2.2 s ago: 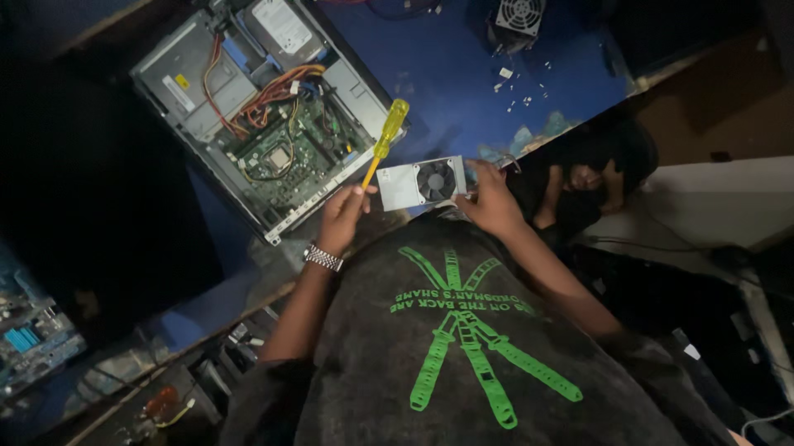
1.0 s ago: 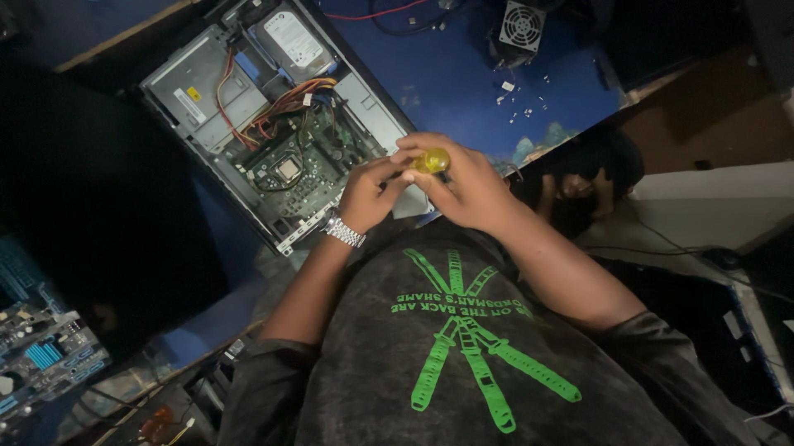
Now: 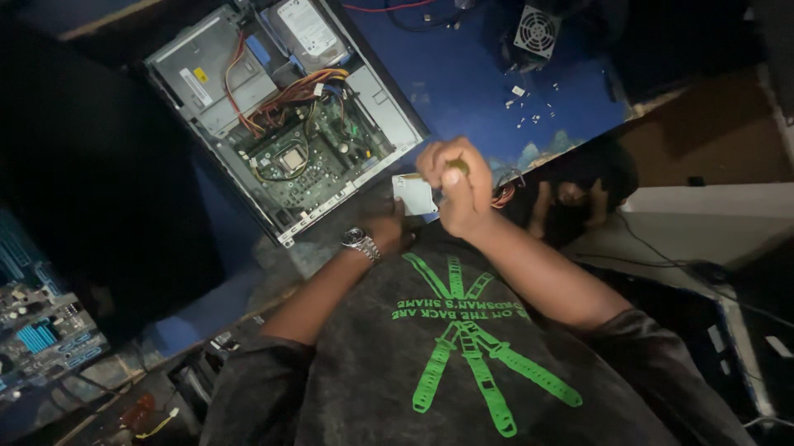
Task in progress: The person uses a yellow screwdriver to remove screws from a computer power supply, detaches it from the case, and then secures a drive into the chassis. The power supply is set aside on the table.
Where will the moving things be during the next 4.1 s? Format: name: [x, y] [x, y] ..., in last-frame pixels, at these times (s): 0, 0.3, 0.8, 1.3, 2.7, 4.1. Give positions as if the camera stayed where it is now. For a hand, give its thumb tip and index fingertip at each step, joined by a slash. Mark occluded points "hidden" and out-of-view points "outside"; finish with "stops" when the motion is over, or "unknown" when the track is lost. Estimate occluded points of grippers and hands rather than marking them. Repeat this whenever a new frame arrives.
yellow screwdriver: [455, 168] [447, 178] [434, 163] [430, 170] [420, 168] [428, 154]
left hand: [420, 235]/[399, 192] [424, 226]/[402, 187] [417, 175]/[417, 167] [421, 180]/[420, 168] [411, 176]/[406, 171] [410, 166]/[414, 159]
right hand: [451, 170]/[438, 172] [449, 175]/[455, 193] [434, 128]/[420, 168] [418, 152]/[430, 175] [420, 153]/[428, 180] [407, 147]/[421, 166]

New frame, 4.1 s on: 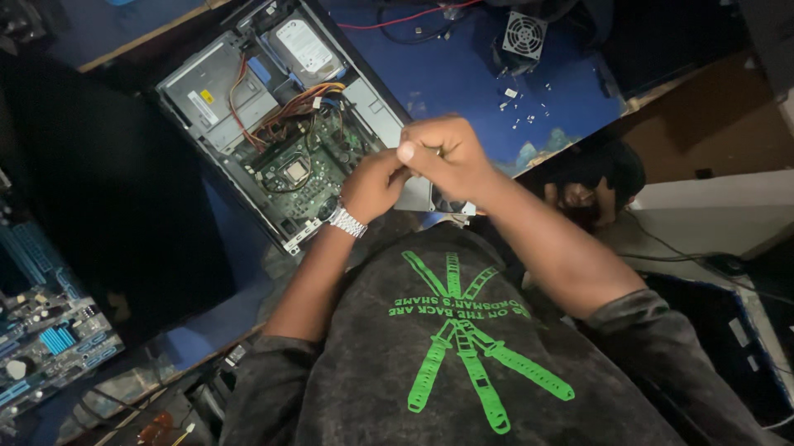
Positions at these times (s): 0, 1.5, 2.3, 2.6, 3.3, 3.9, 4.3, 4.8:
yellow screwdriver: [424, 156] [368, 191] [399, 219] [397, 224] [392, 185] [394, 186] [407, 195] [407, 204]
left hand: [409, 170]/[412, 163] [414, 188]/[408, 182] [383, 249]/[378, 238] [382, 254]/[379, 244] [392, 216]/[374, 214] [397, 215]/[383, 212] [400, 220]/[384, 217] [399, 226]/[381, 221]
right hand: [401, 147]/[416, 166] [441, 169]/[431, 169] [551, 102]/[556, 100] [553, 103]/[570, 94] [451, 228]/[448, 180] [451, 227]/[449, 190] [451, 233]/[455, 192] [445, 236]/[450, 194]

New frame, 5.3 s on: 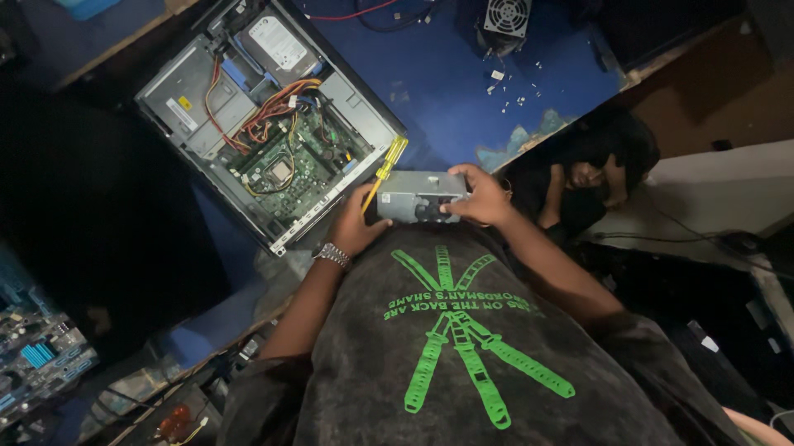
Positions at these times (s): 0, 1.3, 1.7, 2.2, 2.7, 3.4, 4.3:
yellow screwdriver: [383, 172] [401, 177] [398, 169] [479, 163] [524, 180] [519, 181] [502, 194]
left hand: [395, 221]/[374, 179] [404, 228]/[394, 180] [396, 214]/[386, 175] [439, 191]/[448, 177] [489, 191]/[505, 176] [484, 192]/[496, 182] [446, 208]/[454, 175]
right hand: [437, 206]/[441, 166] [439, 210]/[425, 161] [431, 162]/[436, 136] [478, 168]/[474, 140] [514, 184]/[525, 158] [505, 188]/[516, 154] [528, 192]/[513, 195]

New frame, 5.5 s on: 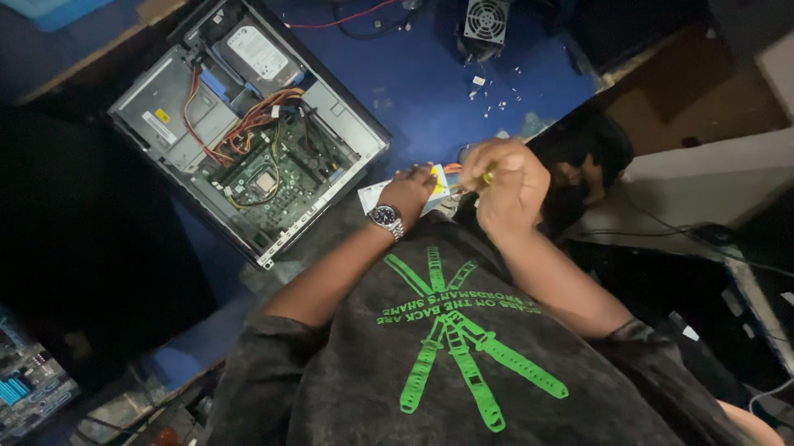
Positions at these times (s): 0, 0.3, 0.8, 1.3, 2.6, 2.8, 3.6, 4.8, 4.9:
yellow screwdriver: [481, 180] [494, 187] [497, 180] [484, 187] [493, 175] [490, 178] [497, 173] stops
right hand: [515, 165]/[480, 171] [532, 158]/[502, 202] [528, 184]/[515, 160] [539, 169]/[513, 192] [567, 153]/[519, 158] [540, 167]/[516, 158] [564, 179]/[504, 163] [560, 158]/[524, 153] [564, 149]/[515, 159]

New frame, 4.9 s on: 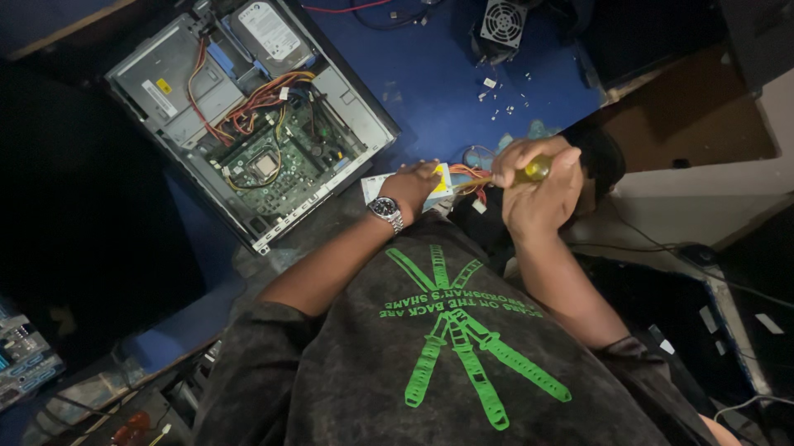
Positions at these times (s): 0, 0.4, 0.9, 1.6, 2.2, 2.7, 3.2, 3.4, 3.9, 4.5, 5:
yellow screwdriver: [510, 176] [509, 180] [510, 183] [512, 182] [513, 179] [517, 178] [513, 175] [503, 176] [491, 183] [477, 189] [437, 190]
left hand: [424, 191]/[441, 172] [425, 192]/[442, 172] [424, 191]/[442, 173] [423, 189]/[441, 172] [421, 194]/[439, 175] [422, 191]/[443, 172] [441, 200]/[455, 170] [461, 203]/[477, 177] [476, 198]/[472, 183] [464, 196]/[470, 182] [453, 202]/[459, 188]
right hand: [580, 158]/[528, 164] [551, 175]/[541, 157] [571, 163]/[535, 160] [547, 182]/[549, 159] [546, 180]/[540, 156] [584, 182]/[547, 157] [575, 162]/[529, 160] [547, 173]/[529, 155] [533, 186]/[510, 165] [531, 193]/[500, 162] [468, 196]/[458, 182]

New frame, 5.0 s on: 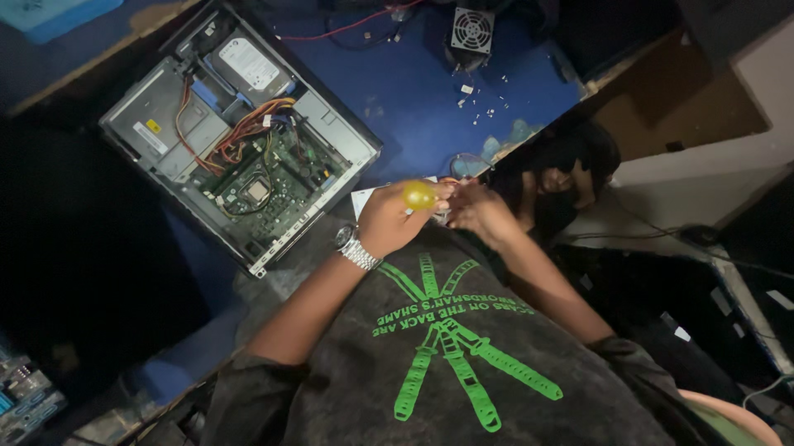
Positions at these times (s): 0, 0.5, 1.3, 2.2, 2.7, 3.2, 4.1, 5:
yellow screwdriver: [422, 197] [384, 195] [267, 230] [334, 175] hidden hidden [339, 208] [346, 211]
left hand: [439, 206]/[443, 193] [430, 201]/[433, 191] [331, 210]/[320, 196] [380, 212]/[382, 194] unknown
right hand: [459, 200]/[447, 187] [455, 197]/[446, 192] [529, 101]/[525, 99] [478, 293]/[482, 300] [483, 326]/[482, 338] [464, 252]/[464, 246] [345, 220]/[326, 185] [347, 229]/[323, 185]

